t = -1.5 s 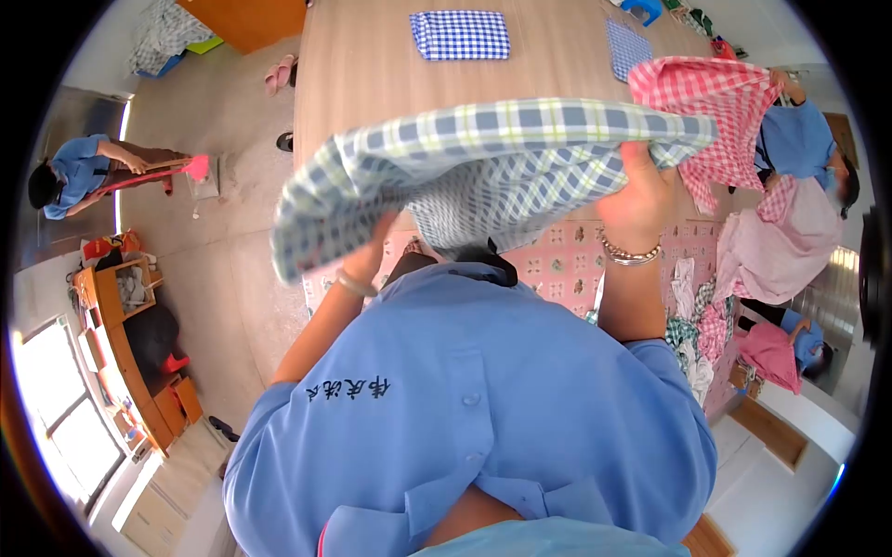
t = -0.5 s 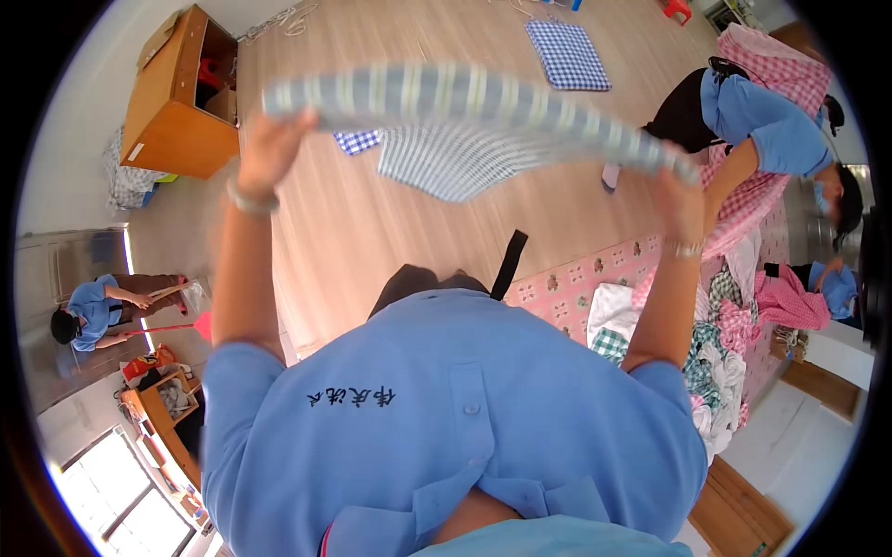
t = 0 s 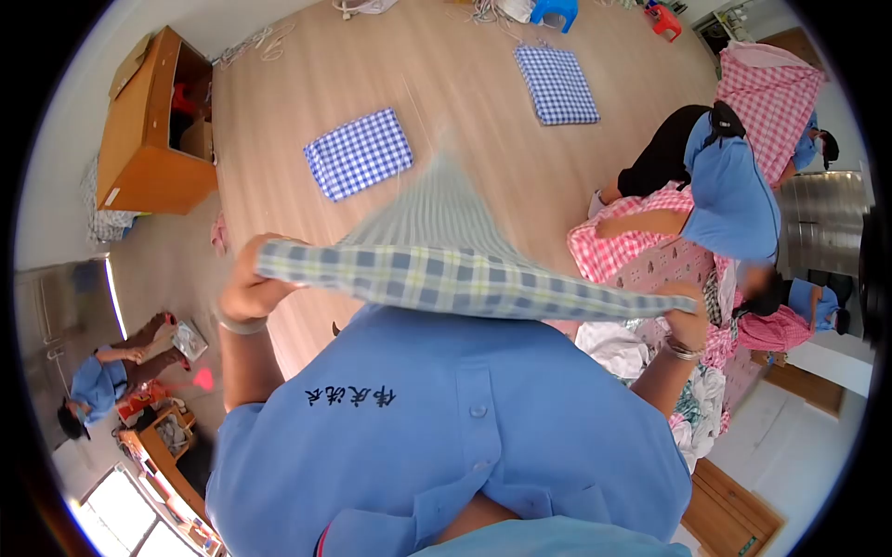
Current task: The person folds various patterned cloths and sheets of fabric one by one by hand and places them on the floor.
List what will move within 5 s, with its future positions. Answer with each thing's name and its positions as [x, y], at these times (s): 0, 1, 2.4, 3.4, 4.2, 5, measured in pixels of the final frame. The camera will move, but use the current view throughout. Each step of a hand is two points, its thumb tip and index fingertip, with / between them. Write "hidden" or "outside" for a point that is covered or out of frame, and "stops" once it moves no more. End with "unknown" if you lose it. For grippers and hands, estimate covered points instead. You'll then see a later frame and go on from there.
green and blue plaid cloth: [446, 258] [455, 47] [460, 142] stops
left hand: [306, 281]/[314, 264] [414, 9]/[420, 2] [420, 149]/[417, 156] [534, 284]/[529, 281] [616, 356]/[611, 350] [614, 457]/[611, 452]
right hand: [661, 309]/[655, 298] [599, 30]/[589, 22] [522, 180]/[521, 186] [525, 442]/[523, 438] [508, 479]/[504, 473] [519, 526]/[515, 523]

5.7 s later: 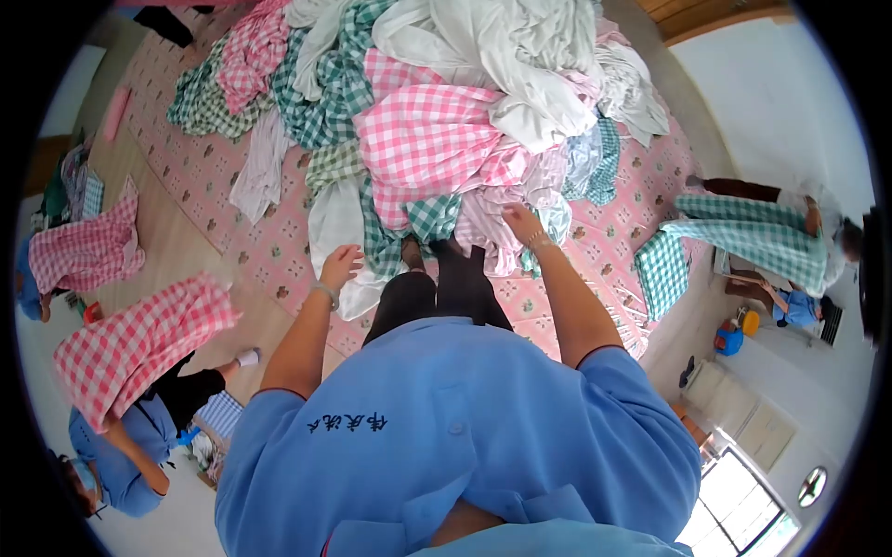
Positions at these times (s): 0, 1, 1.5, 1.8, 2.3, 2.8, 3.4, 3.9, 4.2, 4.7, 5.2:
pink and white checked sheet: [429, 142] [432, 146] [427, 218] [449, 317] [509, 402] [611, 441] [589, 426] [458, 455] [507, 485] [594, 478] [580, 487]
left hand: [354, 248]/[359, 247] [386, 262]/[391, 263] [421, 300]/[413, 259] [468, 333]/[461, 297] [517, 378]/[515, 372] [619, 486]/[618, 478] [485, 457]/[485, 447] [437, 531]/[425, 526] [464, 531]/[454, 526] [563, 516]/[565, 516] [577, 521]/[576, 519]
right hand: [502, 215]/[507, 209] [474, 183]/[480, 187] [421, 346]/[433, 326] [487, 472]/[497, 453] [564, 498]/[574, 484] [631, 483]/[632, 480] [654, 471]/[653, 467] [527, 508]/[528, 502] [604, 483]/[604, 478] [691, 473]/[697, 469] [592, 514]/[588, 512]

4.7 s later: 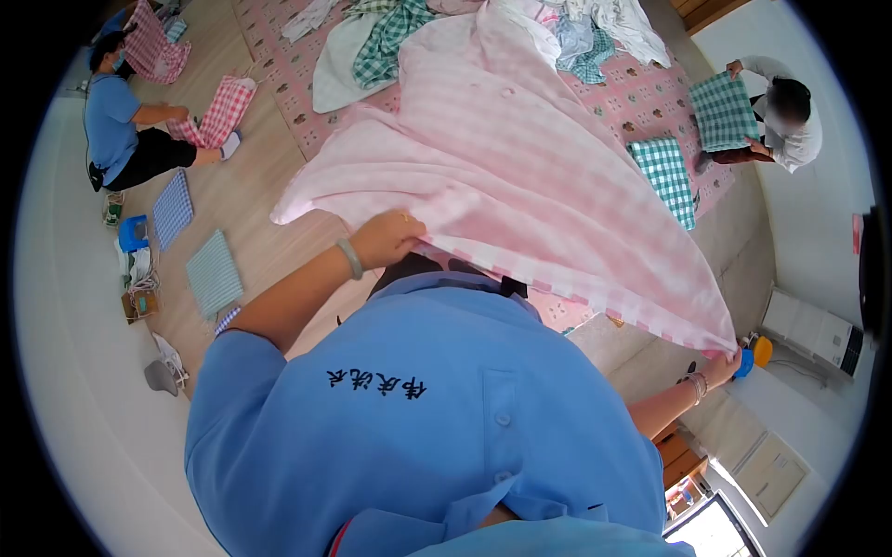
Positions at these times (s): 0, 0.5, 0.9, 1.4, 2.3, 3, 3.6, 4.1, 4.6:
pink and white checked sheet: [502, 181] [469, 190] [392, 193] [364, 182] [389, 197] [424, 241] [411, 255] [357, 208] [389, 224]
left hand: [416, 241]/[420, 239] [448, 287]/[447, 282] [432, 313]/[431, 305] [407, 287]/[408, 278] [407, 301]/[417, 291] [289, 276]/[293, 272] [271, 290]/[276, 283] [357, 260]/[362, 225] [340, 355]/[359, 352]
right hand: [725, 352]/[734, 351] [493, 297]/[484, 284] [438, 306]/[427, 284] [436, 282]/[433, 277] [442, 303]/[438, 291] [751, 443]/[768, 444] [765, 426]/[785, 417] [386, 290]/[373, 252] [379, 333]/[359, 333]

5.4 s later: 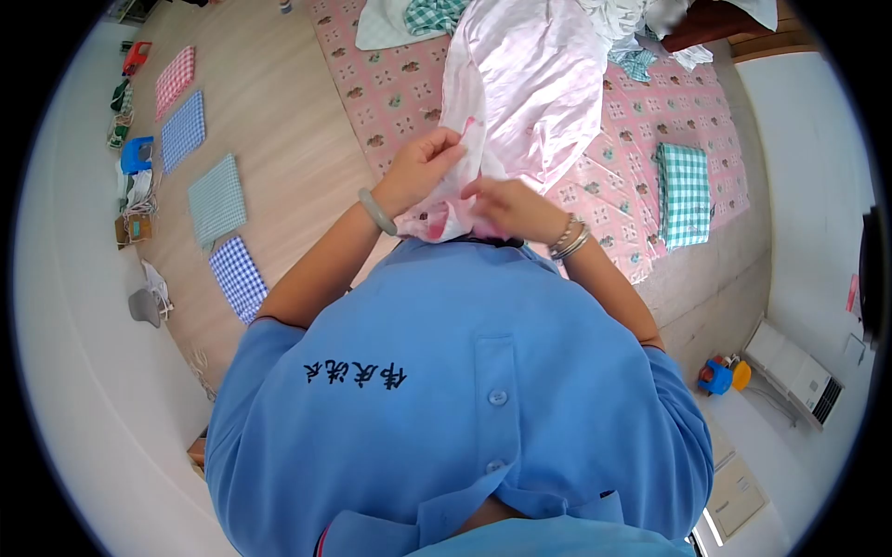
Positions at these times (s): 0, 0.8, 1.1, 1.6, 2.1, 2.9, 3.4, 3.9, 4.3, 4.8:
pink and white checked sheet: [502, 118] [498, 103] [492, 100] [446, 116] [421, 120] [469, 135] [511, 178] [668, 296] [639, 326] [451, 218]
left hand: [460, 150]/[464, 155] [478, 170]/[486, 152] [465, 175]/[477, 157] [394, 159]/[397, 141] [276, 176]/[270, 156] [267, 214]/[261, 206] [244, 219]/[258, 211] [683, 318]/[683, 320] [584, 243]/[600, 229] [253, 288]/[234, 274]
right hand: [479, 206]/[469, 199] [498, 148]/[505, 146] [484, 171]/[482, 158] [451, 125]/[447, 116] [735, 106]/[730, 96] [835, 314]/[839, 298] [684, 231]/[682, 224] [673, 475]/[674, 472] [639, 492]/[640, 486] [561, 246]/[556, 237]

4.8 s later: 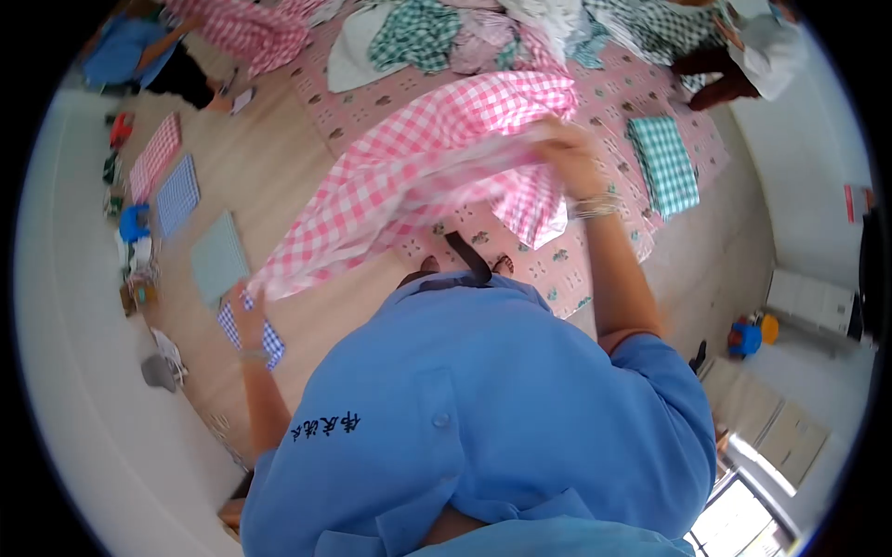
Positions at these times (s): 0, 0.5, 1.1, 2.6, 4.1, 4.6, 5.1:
pink and white checked sheet: [439, 167] [379, 191] [412, 111] [393, 104] [270, 299] [347, 389] [304, 359]
left hand: [260, 290]/[241, 280] [279, 229]/[280, 221] [199, 65]/[216, 59] unknown
right hand: [540, 153]/[532, 146] [385, 164]/[383, 157] [449, 180]/[442, 174] [531, 115]/[532, 114] [330, 133]/[321, 128] [483, 265]/[476, 267] [298, 98]/[301, 91]

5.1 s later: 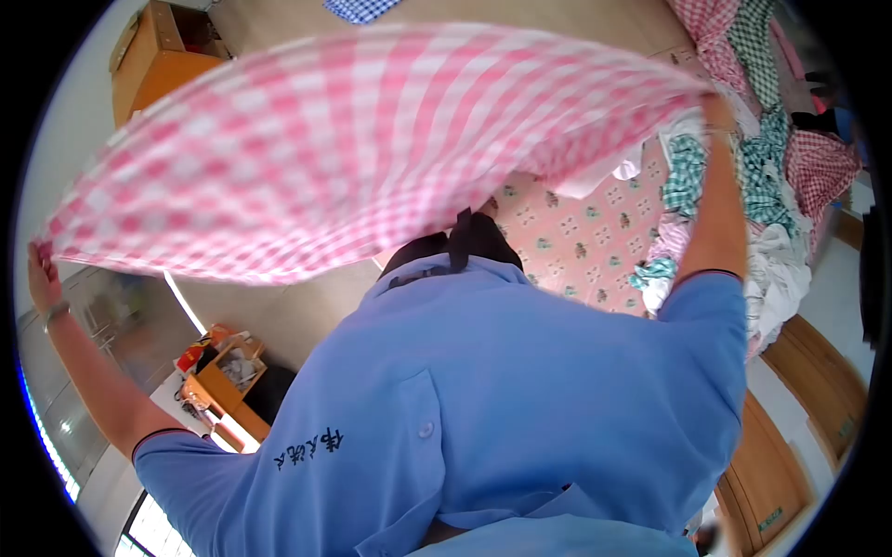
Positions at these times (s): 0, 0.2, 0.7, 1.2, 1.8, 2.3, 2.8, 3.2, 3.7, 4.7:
pink and white checked sheet: [376, 146] [389, 110] [340, 129] [378, 143] [360, 146] [373, 205] [233, 138] [271, 133] [387, 133] [366, 152]

